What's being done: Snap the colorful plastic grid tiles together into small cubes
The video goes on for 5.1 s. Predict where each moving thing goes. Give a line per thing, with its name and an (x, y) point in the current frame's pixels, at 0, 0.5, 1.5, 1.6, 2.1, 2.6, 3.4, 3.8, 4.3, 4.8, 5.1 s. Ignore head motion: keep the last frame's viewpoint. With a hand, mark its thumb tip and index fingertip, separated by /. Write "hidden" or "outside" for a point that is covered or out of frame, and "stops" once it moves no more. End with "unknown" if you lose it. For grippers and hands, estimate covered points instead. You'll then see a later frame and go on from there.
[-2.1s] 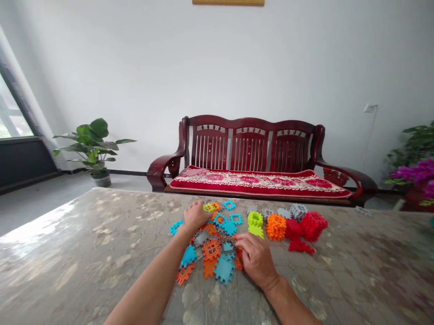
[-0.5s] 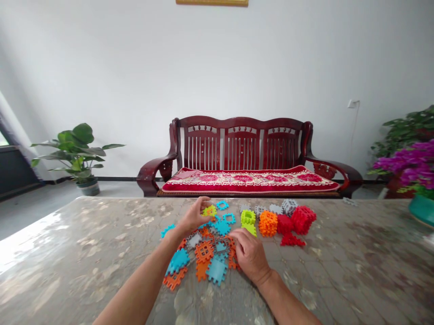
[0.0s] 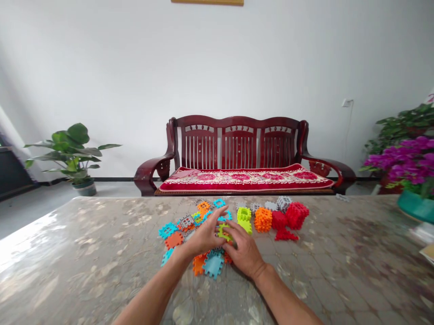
lime green window tile: (224, 232) (225, 240) (245, 209) (244, 208) (243, 211) stops
gray solid tile: (190, 237) (190, 237) (190, 237) (190, 237) (190, 237) (190, 237) (190, 237) (190, 237) (190, 237) (198, 235) (200, 235)
gray window tile: (186, 222) (186, 222) (186, 222) (186, 222) (186, 222) (186, 222) (190, 223) (194, 222) (195, 220) (196, 219) (199, 220)
left hand: (222, 241)/(228, 207) (222, 248)/(223, 216) (156, 228)/(155, 219) (157, 229)/(157, 219) (160, 229)/(161, 221) (165, 228)/(168, 222) (177, 233)/(181, 224) (183, 232)/(186, 224) (184, 230)/(185, 218) (195, 235)/(195, 221) (198, 236)/(199, 222)
right hand: (225, 242)/(222, 229) (224, 250)/(217, 234) (249, 216)/(243, 201) (248, 215)/(243, 201) (245, 216)/(241, 206) (233, 234)/(227, 226) (227, 244)/(220, 242) (228, 242)/(222, 241) (229, 242)/(223, 244) (231, 244)/(225, 245) (235, 242)/(229, 244)

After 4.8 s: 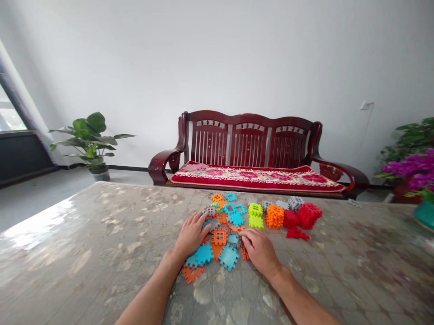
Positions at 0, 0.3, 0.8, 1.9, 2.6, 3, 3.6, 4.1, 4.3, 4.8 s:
left hand: (209, 225)/(209, 212) (211, 226)/(212, 214) (213, 226)/(213, 214) (213, 227)/(214, 216) (213, 227)/(214, 216) (211, 226)/(214, 216) (207, 226)/(213, 216) (204, 226)/(212, 215) (203, 225)/(210, 215) (201, 219)/(206, 213)
right hand: (245, 236)/(238, 237) (248, 235)/(241, 236) (249, 233)/(242, 234) (259, 231)/(253, 231) (263, 229)/(257, 227) (262, 229)/(256, 227) (256, 233)/(251, 230) (253, 239)/(247, 232) (253, 241)/(247, 233) (251, 241)/(243, 238)

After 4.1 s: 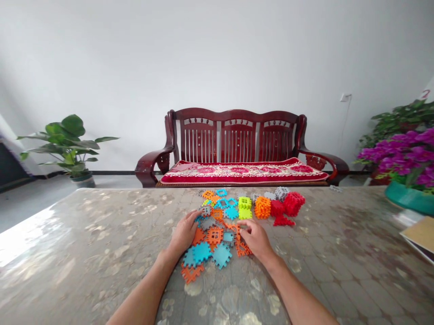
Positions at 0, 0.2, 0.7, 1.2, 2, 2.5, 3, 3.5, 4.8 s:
gray window tile: (205, 210) (205, 210) (205, 210) (203, 213) (199, 216) (198, 215) (201, 221) stops
left hand: (195, 223)/(202, 212) (194, 222)/(200, 212) (191, 217)/(196, 211) (197, 222)/(201, 216) (192, 219)/(196, 217) (197, 221)/(196, 211) (201, 223)/(200, 214) (204, 230)/(204, 219) (203, 215)/(198, 227)
right hand: (242, 231)/(237, 224) (242, 232)/(236, 225) (240, 233)/(233, 231) (237, 239)/(230, 238) (238, 235)/(231, 235) (238, 234)/(231, 234) (238, 234)/(231, 235) (238, 234)/(230, 234) (238, 233)/(231, 230)

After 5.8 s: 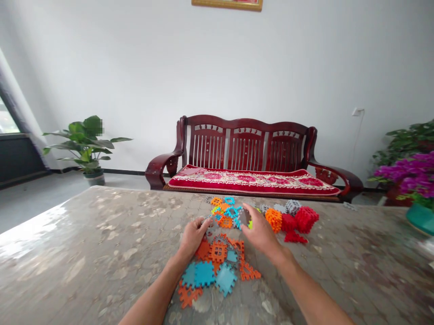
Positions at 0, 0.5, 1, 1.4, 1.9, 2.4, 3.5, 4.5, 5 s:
gray solid tile: (245, 217) (252, 200) (250, 202) hidden hidden hidden hidden hidden hidden
gray window tile: (212, 227) (205, 220) (205, 220) (203, 215) (209, 217) (255, 195) (259, 204) hidden hidden
gray lattice tile: hidden hidden hidden hidden hidden (209, 199) (209, 199) (203, 206) (197, 215)
orange window tile: (216, 201) (216, 201) (216, 201) (216, 201) (216, 201) (216, 201) (216, 201) (209, 211) (205, 216)
left hand: (211, 220)/(208, 232) (204, 219)/(199, 230) (203, 217)/(199, 228) (203, 215)/(205, 220) (211, 220)/(212, 226) (187, 209)/(186, 209) (190, 214)/(189, 212) (184, 218)/(187, 212) (195, 223)/(197, 212)
right hand: (245, 225)/(242, 204) (256, 205)/(246, 193) (253, 204)/(244, 198) (223, 211)/(217, 201) (210, 224)/(205, 208) (254, 204)/(249, 192) (259, 200)/(258, 202) (209, 210)/(205, 205) (220, 202)/(219, 200)

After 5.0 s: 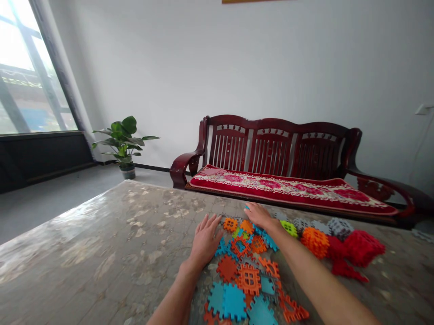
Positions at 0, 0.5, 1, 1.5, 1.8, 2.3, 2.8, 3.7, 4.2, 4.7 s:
gray lattice tile: hidden hidden (238, 220) (248, 237) (252, 245) (256, 243) (293, 212) (311, 225) stops
gray lattice tile: (222, 221) (218, 221) (218, 224) (217, 227) (218, 227) (216, 228) (221, 224) (222, 222) (234, 229) (255, 221)
left hand: (219, 231)/(221, 218) (218, 231)/(221, 227) (217, 232)/(219, 221) (217, 232)/(219, 225) (219, 231)/(219, 224) (218, 232)/(216, 225) (218, 232)/(215, 228) (217, 227)/(218, 225) (221, 230)/(226, 229) (219, 226)/(222, 219)
right hand: (246, 210)/(243, 207) (247, 219)/(242, 217) (235, 225)/(232, 215) (250, 234)/(241, 230) (260, 249)/(251, 230) (250, 249)/(242, 229) (285, 218)/(281, 203) (295, 216)/(288, 208) (239, 243)/(231, 219) (256, 232)/(249, 209)

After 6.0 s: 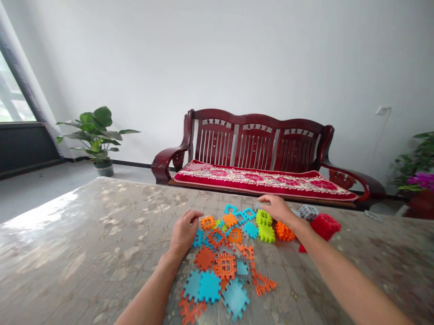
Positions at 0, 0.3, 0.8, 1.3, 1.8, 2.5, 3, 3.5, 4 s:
orange window tile: (207, 223) (207, 223) (207, 223) (208, 223) (207, 221) (211, 215) (232, 232) (253, 233) (290, 227)
left hand: (196, 219)/(203, 217) (196, 220)/(202, 217) (197, 221)/(203, 220) (206, 229)/(208, 220) (203, 228)/(206, 221) (206, 223)/(204, 208) (226, 239)/(225, 216) (205, 219)/(204, 209) (202, 219)/(203, 212)
right hand: (262, 207)/(256, 202) (241, 225)/(229, 215) (234, 224)/(223, 221) (240, 231)/(225, 223) (230, 246)/(224, 234) (235, 239)/(229, 227) (233, 242)/(233, 221) (253, 243)/(254, 221) (291, 234)/(296, 216)

